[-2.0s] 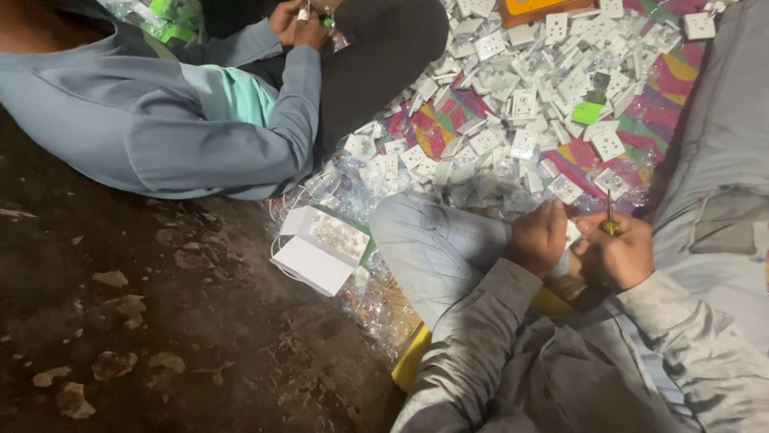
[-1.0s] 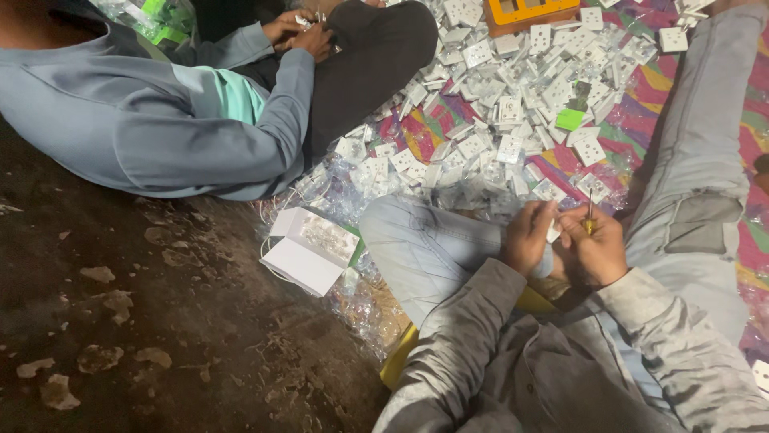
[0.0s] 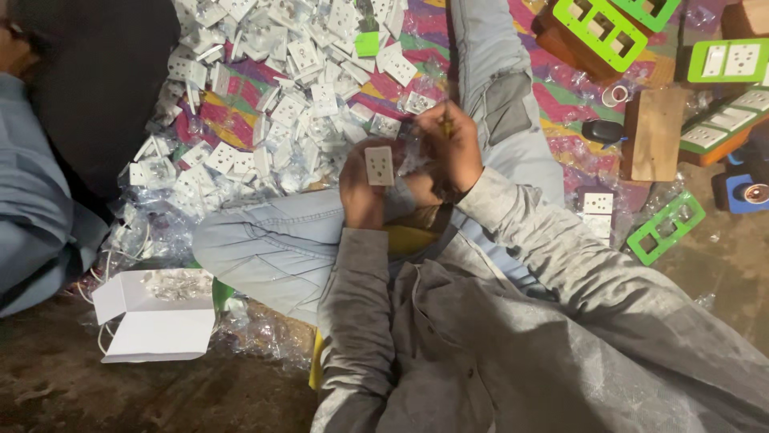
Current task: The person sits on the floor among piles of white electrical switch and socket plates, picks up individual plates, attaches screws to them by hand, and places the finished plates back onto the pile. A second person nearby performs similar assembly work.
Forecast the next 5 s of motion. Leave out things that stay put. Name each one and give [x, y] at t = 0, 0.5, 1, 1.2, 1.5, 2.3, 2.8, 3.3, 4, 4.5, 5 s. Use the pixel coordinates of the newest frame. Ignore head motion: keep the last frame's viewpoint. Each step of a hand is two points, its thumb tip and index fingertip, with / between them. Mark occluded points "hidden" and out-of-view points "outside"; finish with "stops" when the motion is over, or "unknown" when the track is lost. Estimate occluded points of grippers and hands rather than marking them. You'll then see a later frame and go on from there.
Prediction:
yellow-handled screwdriver: [447, 123] [443, 125] [476, 111] [477, 110] [509, 103] [448, 121] hidden hidden hidden hidden hidden
white socket plate: [379, 166] [388, 181] [390, 185] [391, 184] [390, 185] [364, 174] [374, 177] [365, 175] [411, 162] [440, 155] [397, 154]
clear plastic wrapper: [410, 144] [411, 149] [426, 144] [429, 137] [455, 128] hidden hidden hidden hidden hidden hidden
left hand: [351, 152]/[381, 143] [382, 150]/[389, 157] [380, 153]/[406, 159] [376, 149]/[411, 150] [376, 153]/[405, 141] [341, 151]/[371, 141] [351, 149]/[380, 141] [345, 151]/[373, 144] [410, 140]/[432, 141] [413, 130]/[436, 128] [374, 137]/[405, 125]
right hand: [423, 121]/[423, 123] [421, 123]/[421, 128] [453, 100]/[453, 102] [457, 96]/[457, 97] [496, 78]/[496, 87] [427, 113]/[426, 89] [387, 169]/[379, 156] [393, 155]/[402, 149] [341, 192]/[354, 187] [287, 208]/[266, 198] [400, 164]/[399, 144]

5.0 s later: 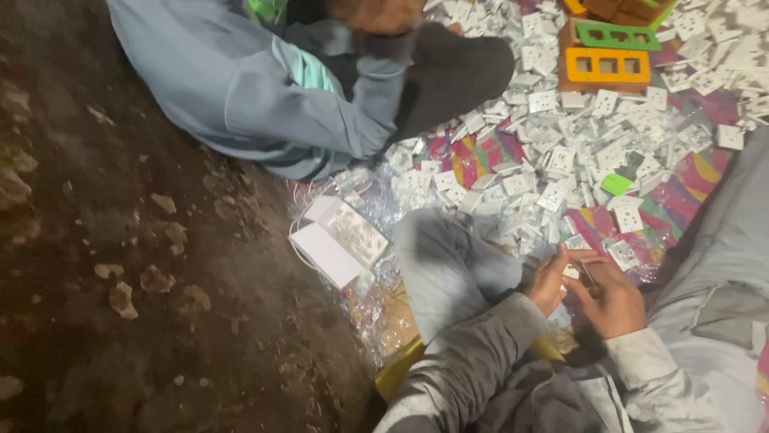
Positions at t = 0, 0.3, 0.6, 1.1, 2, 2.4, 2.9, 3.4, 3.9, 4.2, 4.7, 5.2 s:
yellow-handled screwdriver: hidden hidden [638, 279] [638, 279] [632, 277] [629, 276] [625, 277] [620, 276] [648, 253] [666, 239] [617, 273] [605, 281]
white socket plate: [570, 274] [572, 267] [609, 255] [606, 255] [600, 255] [597, 258] [591, 258] [589, 253] [579, 266] [695, 172] hidden hidden
left hand: [560, 248]/[591, 259] [562, 244]/[587, 251] [567, 253]/[561, 278] [592, 275]/[560, 222] [580, 258]/[582, 268] [584, 261]/[583, 274] [582, 258]/[588, 269] [587, 263]/[585, 267] [575, 269]/[569, 266] [559, 260]/[555, 260] [550, 256]/[553, 262] [535, 253]/[534, 255]
right hand: [570, 283]/[581, 269] [575, 279]/[591, 262] [608, 263]/[616, 255] [608, 263]/[616, 256] [606, 263]/[613, 257] [600, 264]/[609, 258] [595, 265]/[603, 259] [594, 268]/[600, 254] [597, 266]/[580, 276] [709, 204]/[686, 193] [604, 264]/[592, 262] [561, 248]/[565, 217]

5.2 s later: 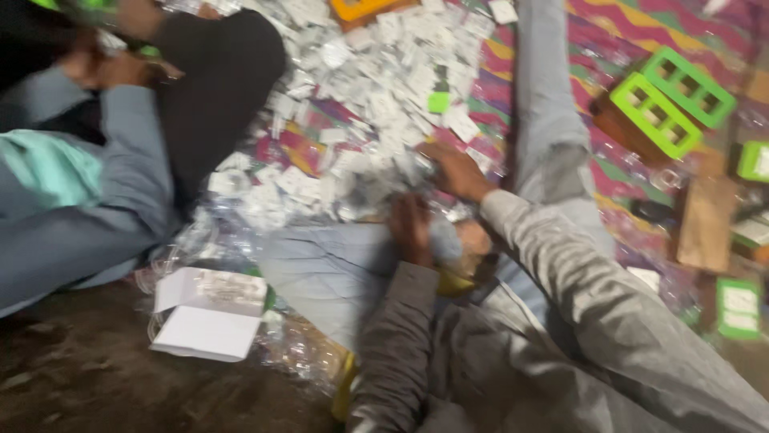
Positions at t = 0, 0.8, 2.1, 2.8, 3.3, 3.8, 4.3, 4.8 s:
yellow-handled screwdriver: [477, 188] [466, 211] [461, 216] [464, 219] hidden hidden hidden hidden
white socket plate: [421, 162] [441, 204] [442, 210] [443, 208] [451, 220] [433, 209] stops
left hand: [413, 197]/[414, 198] [431, 182]/[440, 185] [423, 191]/[425, 188] [426, 184]/[448, 202] [446, 183]/[458, 223] [398, 193]/[425, 191] [417, 199]/[426, 197] [409, 193]/[431, 196]
right hand: [432, 179]/[420, 150] [452, 223]/[453, 197] [452, 220]/[457, 212] [451, 223]/[460, 215] [467, 206]/[469, 200] [450, 225]/[446, 199] [451, 226]/[443, 201] [446, 202]/[442, 199]

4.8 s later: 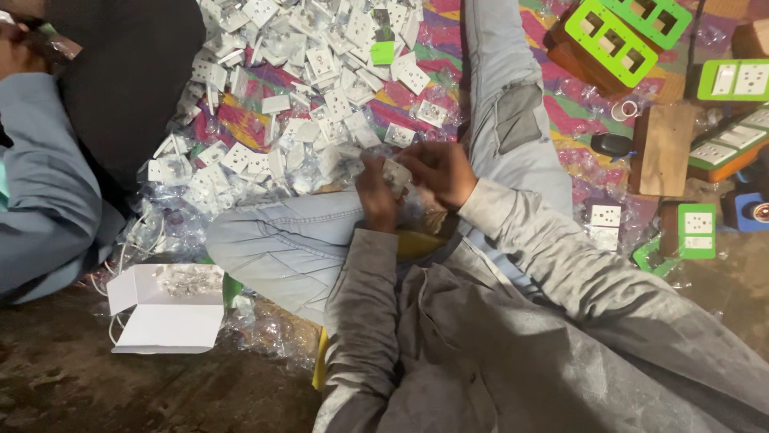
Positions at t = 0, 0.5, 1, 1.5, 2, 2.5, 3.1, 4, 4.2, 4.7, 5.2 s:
yellow-handled screwdriver: hidden hidden hidden hidden hidden [454, 141] hidden hidden hidden hidden [441, 158]
white socket plate: [396, 176] [389, 166] [384, 180] [356, 187] [344, 174] [342, 172] [360, 182] [387, 169] [394, 161] [388, 150] [417, 153]
clear plastic wrapper: hidden hidden [406, 187] [382, 190] [394, 194] [418, 165] hidden hidden hidden hidden hidden
left hand: [366, 156]/[392, 157] [397, 161]/[397, 155] [358, 150]/[390, 163] [323, 168]/[357, 177] [311, 166]/[341, 160] [319, 164]/[337, 158] [343, 165]/[356, 161] [372, 150]/[387, 146] [383, 140]/[394, 143] [383, 135]/[400, 122] [375, 148]/[387, 131]
right hand: [404, 162]/[400, 159] [401, 164]/[396, 160] [403, 162]/[396, 162] [396, 207]/[391, 201] [408, 198]/[403, 197] [427, 146]/[428, 143] [402, 175]/[398, 157] [446, 161]/[463, 160] [274, 289]/[267, 269] [386, 176]/[382, 150] [424, 145]/[415, 154]

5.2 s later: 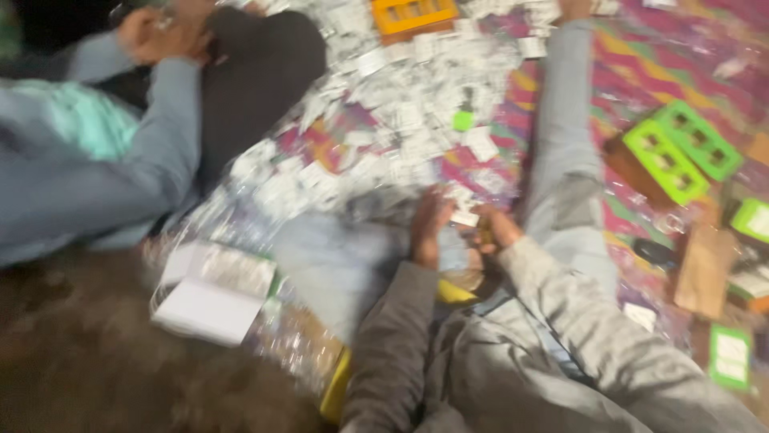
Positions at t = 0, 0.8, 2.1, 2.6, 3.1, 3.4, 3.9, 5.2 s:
white socket plate: hidden hidden [459, 177] [433, 216] [436, 223] stops
left hand: [429, 198]/[443, 187] [401, 201]/[415, 205] [412, 200]/[420, 202] [416, 206]/[426, 203] [408, 206]/[420, 215] [412, 204]/[422, 214] [411, 205]/[431, 221] [417, 213]/[425, 217]
right hand: [472, 208]/[460, 213] [453, 213]/[453, 206] [446, 189]/[473, 172] [468, 231]/[459, 210] [459, 246]/[451, 232] [455, 243]/[463, 239] [455, 237]/[462, 229] [446, 234]/[450, 216]

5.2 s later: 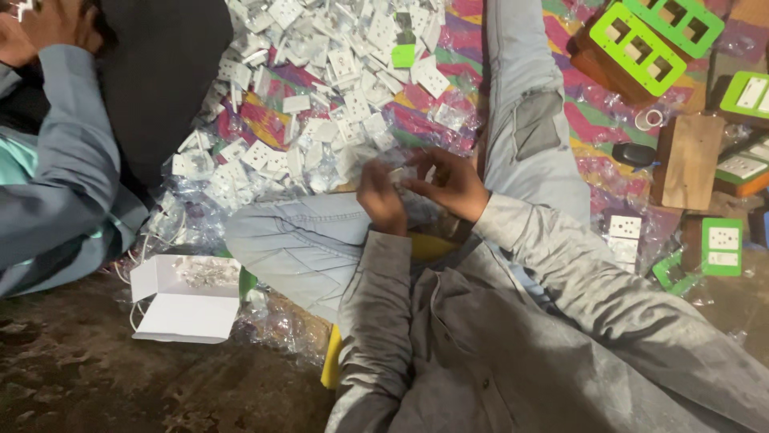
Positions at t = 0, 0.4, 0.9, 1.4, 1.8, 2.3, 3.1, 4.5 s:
yellow-handled screwdriver: hidden [454, 159] [452, 156] [470, 136] [459, 144] [471, 171] [451, 168] [502, 133]
white socket plate: [401, 174] [420, 167] [431, 164] [441, 161] [428, 161] [419, 172] [382, 175] [397, 183]
clear plastic wrapper: hidden hidden hidden hidden [434, 154] [441, 151] [415, 172] [454, 129]
left hand: [379, 170]/[390, 171] [426, 162]/[419, 157] [425, 150]/[417, 149] [427, 143]/[425, 152] [410, 148]/[418, 155] [395, 138]/[419, 158] [363, 156]/[387, 167] [368, 159]/[400, 143]
right hand: [411, 187]/[412, 166] [436, 161]/[441, 152] [435, 163]/[440, 152] [455, 147]/[463, 141] [444, 152]/[448, 142] [454, 148]/[457, 142] [435, 183]/[428, 172] [482, 130]/[479, 120]

